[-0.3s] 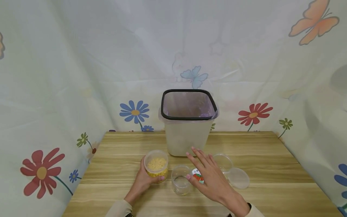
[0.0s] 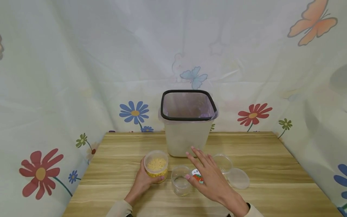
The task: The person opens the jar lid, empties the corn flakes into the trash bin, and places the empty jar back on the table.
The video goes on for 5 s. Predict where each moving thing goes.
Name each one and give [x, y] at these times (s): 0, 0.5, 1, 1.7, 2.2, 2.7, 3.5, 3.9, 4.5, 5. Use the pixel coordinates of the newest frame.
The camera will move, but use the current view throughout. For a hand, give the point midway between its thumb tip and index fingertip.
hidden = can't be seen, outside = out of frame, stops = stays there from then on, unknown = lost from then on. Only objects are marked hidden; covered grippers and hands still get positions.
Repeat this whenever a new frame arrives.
clear plastic jar of yellow corn flakes: [157, 166] [156, 163] [159, 157] [166, 152] [172, 151] [175, 151] stops
round translucent jar lid: [156, 161] [156, 157] [160, 153] [168, 149] [174, 148] [179, 148] [183, 152] [183, 152] stops
left hand: [159, 164] [158, 160] [163, 156] [170, 150] [176, 150] [178, 150] [182, 151] stops
right hand: [189, 163] [188, 160] [188, 157] [185, 152] [180, 150] [176, 148] [179, 145] [180, 145] [180, 149] [181, 152]

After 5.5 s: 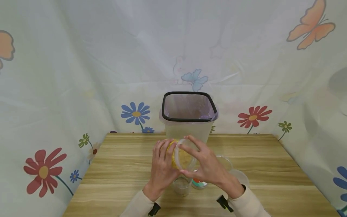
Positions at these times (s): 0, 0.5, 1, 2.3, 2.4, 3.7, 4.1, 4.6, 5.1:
clear plastic jar of yellow corn flakes: [176, 155] [175, 155] [177, 153] [178, 155] [178, 155] [181, 157] [182, 158] [181, 159] [178, 156]
right hand: [181, 157] [182, 159] [183, 147] [185, 152] [185, 153] [182, 149] [183, 151] [180, 155] [183, 148]

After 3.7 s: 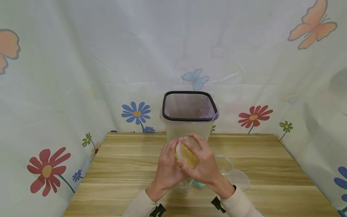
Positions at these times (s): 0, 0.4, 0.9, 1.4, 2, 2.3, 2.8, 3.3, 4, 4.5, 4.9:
right hand: [182, 149] [183, 151] [180, 155] [183, 147] [182, 148] [183, 151] [184, 161] [183, 152] [182, 149] [183, 157] [185, 157]

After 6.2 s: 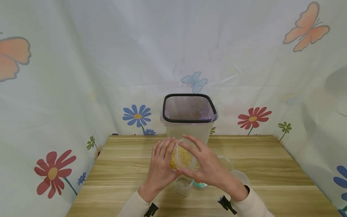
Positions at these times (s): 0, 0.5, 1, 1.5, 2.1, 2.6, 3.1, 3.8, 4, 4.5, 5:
clear plastic jar of yellow corn flakes: [176, 156] [176, 156] [176, 156] [176, 156] [175, 156] [176, 156] [176, 156] [175, 156] [175, 156] [172, 155] [164, 155]
left hand: [185, 155] [184, 155] [184, 154] [184, 153] [184, 154] [184, 156] [183, 153] [183, 153] [184, 154] [179, 153] [169, 153]
right hand: [182, 155] [183, 160] [183, 149] [183, 146] [181, 153] [181, 157] [184, 145] [182, 152] [182, 155] [184, 155] [182, 157]

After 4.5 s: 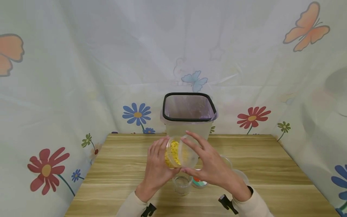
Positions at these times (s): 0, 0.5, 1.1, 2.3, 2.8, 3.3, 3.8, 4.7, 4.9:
clear plastic jar of yellow corn flakes: [172, 153] [164, 154] [152, 153] [138, 151] stops
round translucent jar lid: [188, 152] [187, 154] [177, 161] [157, 176] [154, 182] [152, 184] [154, 181] [157, 175] [157, 175]
left hand: [179, 151] [168, 152] [155, 151] [142, 150] stops
right hand: [184, 154] [182, 155] [173, 162] [154, 178] [152, 184] [149, 187] [151, 183] [155, 176] [156, 176]

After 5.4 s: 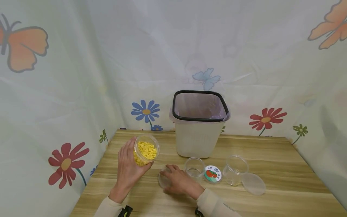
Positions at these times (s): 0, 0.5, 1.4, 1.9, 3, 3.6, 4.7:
clear plastic jar of yellow corn flakes: [145, 150] [145, 150] [147, 145] [152, 140] [163, 128] [168, 122] [175, 113]
left hand: [149, 150] [148, 149] [151, 144] [156, 139] [166, 128] [171, 122] [178, 112]
right hand: [165, 179] [163, 178] [165, 171] [175, 163] [199, 138] unknown

